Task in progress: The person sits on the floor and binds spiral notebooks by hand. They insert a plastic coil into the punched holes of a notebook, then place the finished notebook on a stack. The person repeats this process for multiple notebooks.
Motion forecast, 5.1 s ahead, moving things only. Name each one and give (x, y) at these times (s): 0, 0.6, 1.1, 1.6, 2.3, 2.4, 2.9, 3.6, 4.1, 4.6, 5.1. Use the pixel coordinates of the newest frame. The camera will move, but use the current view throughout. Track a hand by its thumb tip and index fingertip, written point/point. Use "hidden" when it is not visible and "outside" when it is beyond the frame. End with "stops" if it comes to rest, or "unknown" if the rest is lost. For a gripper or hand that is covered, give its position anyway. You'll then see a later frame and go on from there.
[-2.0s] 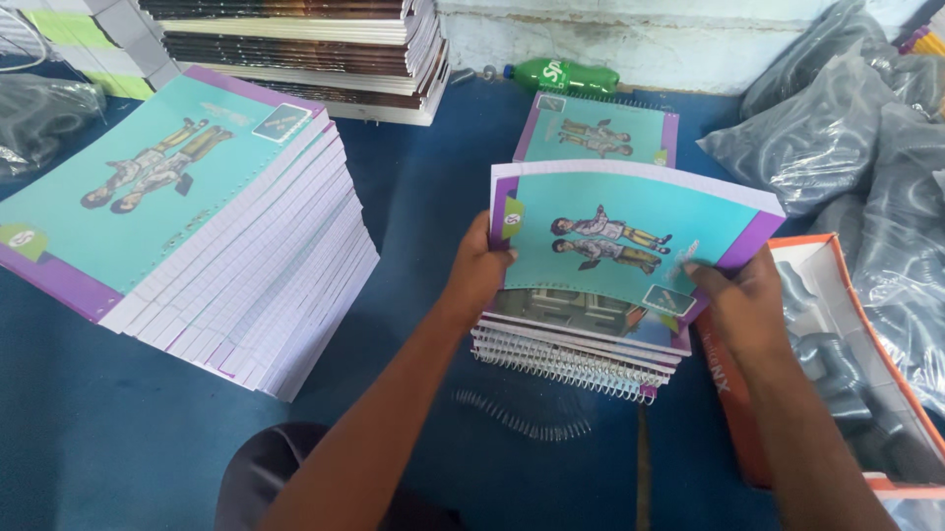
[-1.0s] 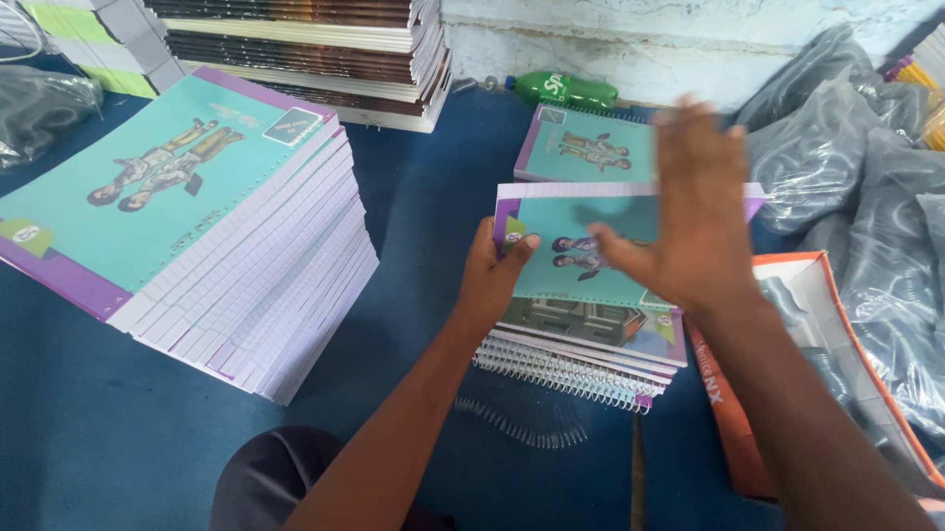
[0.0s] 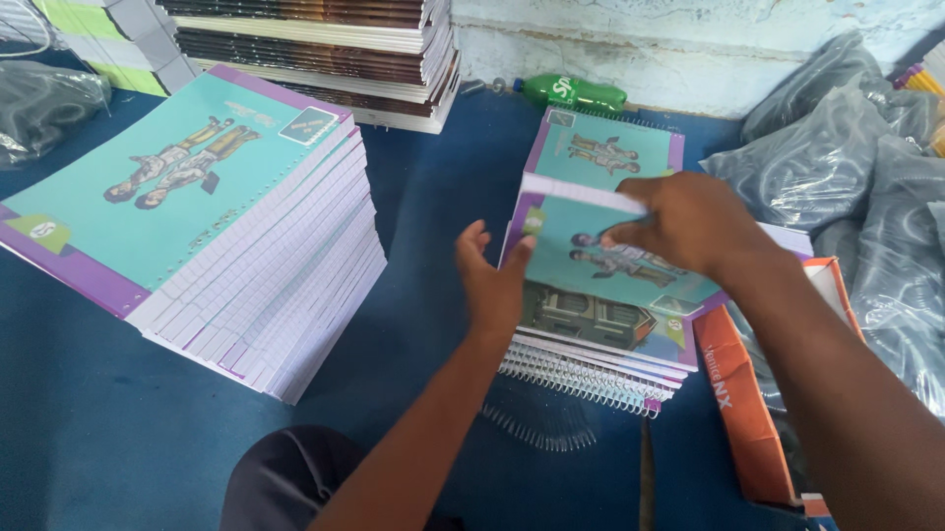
teal and purple punched notebook: (628, 254) (660, 201) (658, 232) (657, 232) (657, 230) (657, 229) (637, 248) (597, 320) (607, 316) (608, 317) (594, 314)
left hand: (531, 242)/(484, 225) (598, 199)/(574, 178) (602, 232)/(577, 208) (598, 233)/(577, 211) (593, 232)/(577, 208) (592, 232)/(576, 209) (584, 244)/(575, 231) (562, 337)/(539, 328) (585, 344)/(562, 342) stops
right hand: (606, 239)/(616, 201) (708, 198)/(718, 175) (699, 243)/(702, 222) (692, 247)/(696, 225) (686, 246)/(696, 223) (687, 244)/(695, 221) (666, 226)/(670, 215) (593, 283)/(597, 255) (589, 284)/(583, 243) (586, 289)/(580, 244) (581, 287)/(593, 240)

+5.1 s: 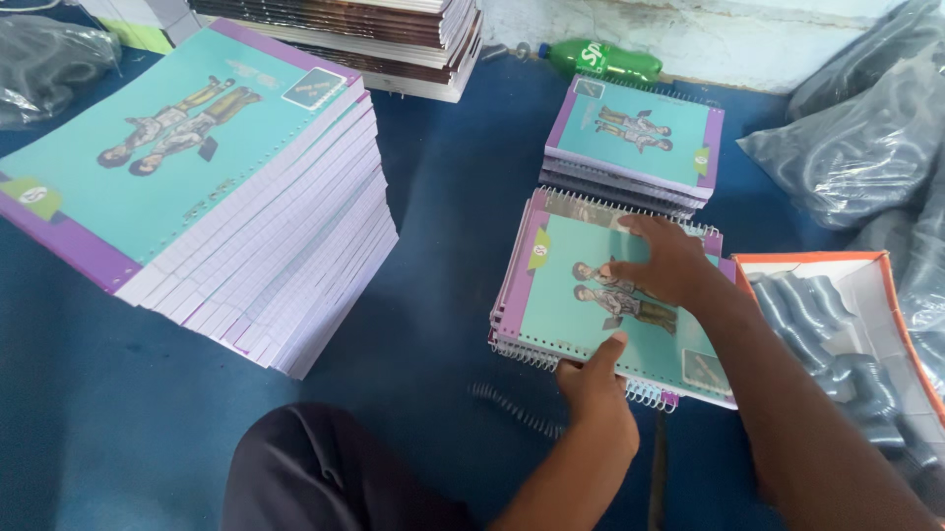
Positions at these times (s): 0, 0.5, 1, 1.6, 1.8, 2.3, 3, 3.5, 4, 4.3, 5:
clear plastic spiral coil: (524, 416) (538, 420) (537, 419) (452, 427) (450, 405) (429, 356) (431, 339) (408, 372) (415, 368) (417, 369) (428, 357)
left hand: (618, 341)/(590, 336) (598, 443)/(577, 421) (594, 453)/(586, 414) (517, 417)/(519, 382) (496, 395)/(499, 368) (477, 372)/(477, 334) (478, 344)/(482, 327) (482, 337)/(492, 325) (487, 327)/(492, 340) (487, 317)/(493, 337) (493, 312)/(494, 334)
right hand: (610, 274)/(625, 223) (636, 265)/(661, 216) (686, 368)/(705, 334) (551, 407)/(546, 403) (515, 393)/(513, 384) (494, 363)/(489, 356) (494, 349)/(489, 348) (492, 346)/(486, 345) (497, 344)/(494, 351) (498, 344)/(488, 345) (497, 339)/(479, 347)

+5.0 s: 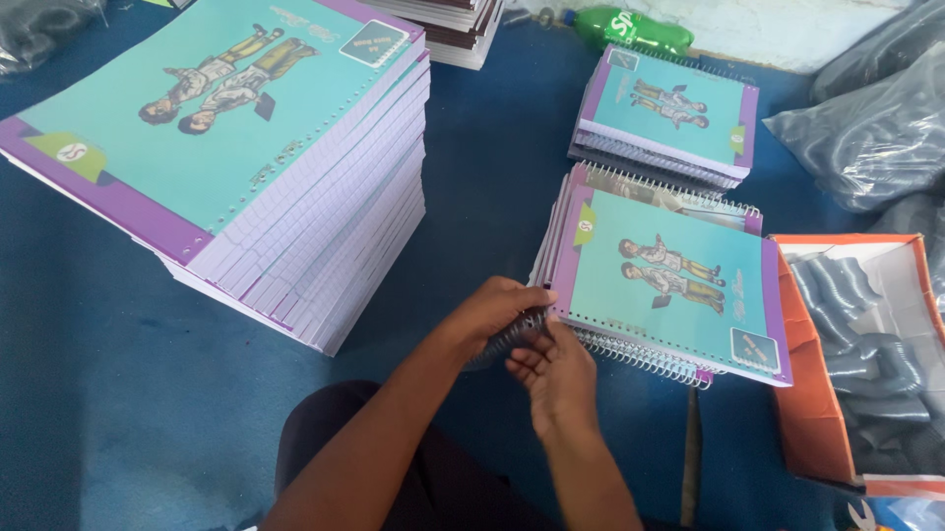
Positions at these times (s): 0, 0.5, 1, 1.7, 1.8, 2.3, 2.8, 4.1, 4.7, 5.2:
clear plastic spiral coil: (508, 339) (510, 338) (510, 335) (508, 334) (501, 329) (501, 324) (478, 331) (489, 337) stops
left hand: (549, 290)/(546, 313) (550, 290)/(546, 315) (549, 289)/(547, 314) (554, 294)/(543, 308) (546, 316)/(536, 294) (537, 293)/(532, 312) (531, 315)/(533, 298) (548, 301)/(543, 305) (549, 308)/(547, 300) (546, 308)/(535, 323)
right hand: (554, 318)/(533, 327) (556, 315)/(530, 326) (557, 315)/(534, 327) (567, 301)/(541, 329) (566, 301)/(541, 332) (545, 319)/(536, 318) (551, 310)/(533, 327) (548, 316)/(553, 331) (563, 316)/(558, 330) (566, 309)/(553, 326)

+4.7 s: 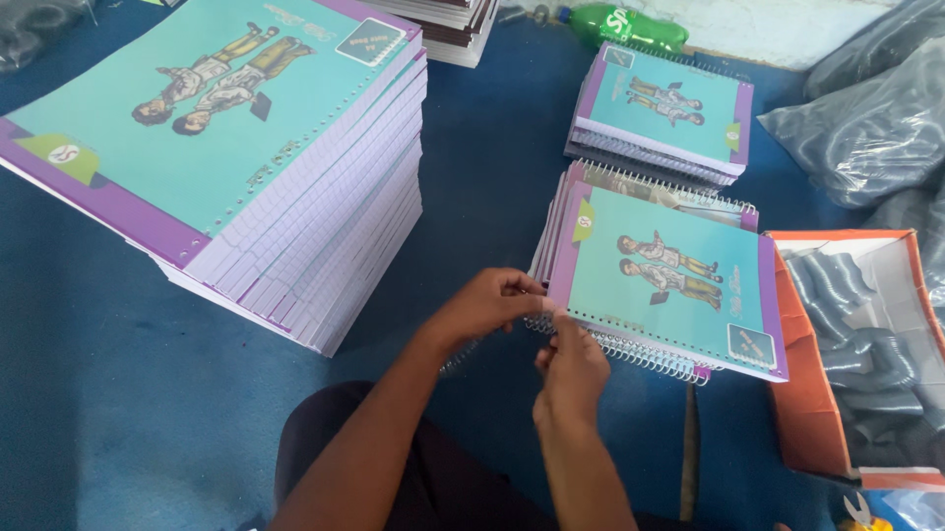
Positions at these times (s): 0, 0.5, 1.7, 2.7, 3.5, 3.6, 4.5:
clear plastic spiral coil: (487, 336) (491, 335) (509, 312) (502, 316) (498, 331) (498, 332) (515, 312)
left hand: (547, 307)/(544, 300) (544, 307)/(533, 322) (539, 330)/(537, 306) (539, 316)/(535, 295) (539, 306)/(540, 299) (539, 308)/(542, 299) (551, 327)/(545, 287)
right hand: (561, 315)/(556, 329) (564, 308)/(550, 325) (563, 313)/(550, 319) (557, 310)/(550, 320) (550, 314)/(545, 328) (557, 324)/(552, 333) (566, 324)/(567, 313)

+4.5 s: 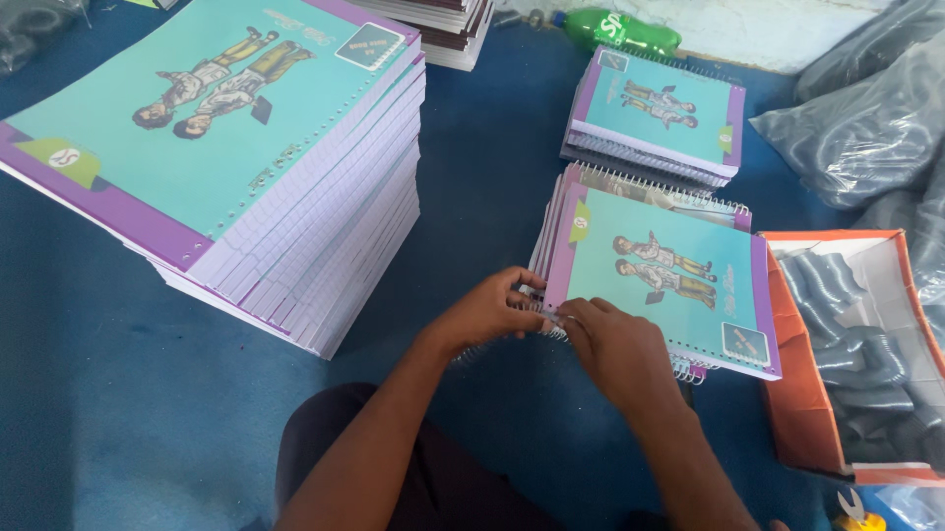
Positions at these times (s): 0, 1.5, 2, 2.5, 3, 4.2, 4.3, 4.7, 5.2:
clear plastic spiral coil: (514, 313) (517, 314) (512, 324) (502, 335) (504, 340) (509, 333) stops
left hand: (550, 327)/(543, 288) (552, 323)/(540, 283) (552, 316)/(544, 298) (553, 319)/(548, 307) (550, 291)/(550, 313) stops
right hand: (565, 324)/(565, 314) (566, 333)/(576, 311) (564, 328)/(551, 342) (565, 322)/(552, 331) (572, 318)/(557, 334) (573, 313)/(541, 338) (572, 316)/(545, 331) (570, 312)/(542, 331) (573, 306)/(543, 327)

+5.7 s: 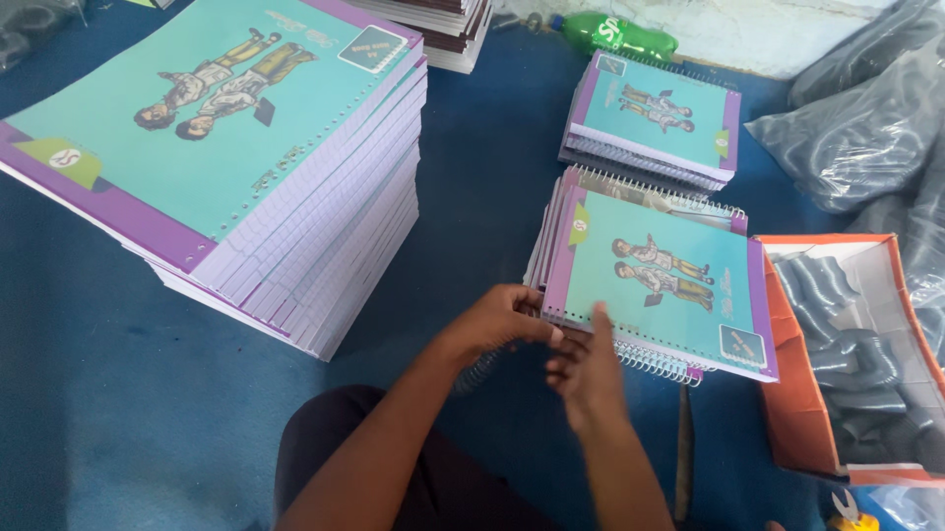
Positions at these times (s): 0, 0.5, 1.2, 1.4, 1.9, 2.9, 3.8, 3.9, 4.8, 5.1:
clear plastic spiral coil: (505, 342) (497, 354) (493, 351) (498, 342) (499, 341) (506, 333) (512, 329) (523, 312) (524, 314) (519, 324)
left hand: (556, 334)/(553, 312) (557, 332)/(550, 312) (550, 328)/(539, 301) (551, 323)/(537, 297) (555, 317)/(541, 310) (542, 312)/(536, 313) (547, 312)/(535, 318) (548, 324)/(538, 305) (538, 338)/(535, 300) (544, 314)/(535, 321)
right hand: (604, 309)/(559, 334) (706, 362)/(653, 353) (662, 350)/(616, 349) (590, 328)/(559, 334) (571, 310)/(550, 335) (562, 314)/(545, 321) (579, 312)/(549, 333) (581, 307)/(549, 334) (565, 309)/(552, 322) (567, 304)/(546, 315)

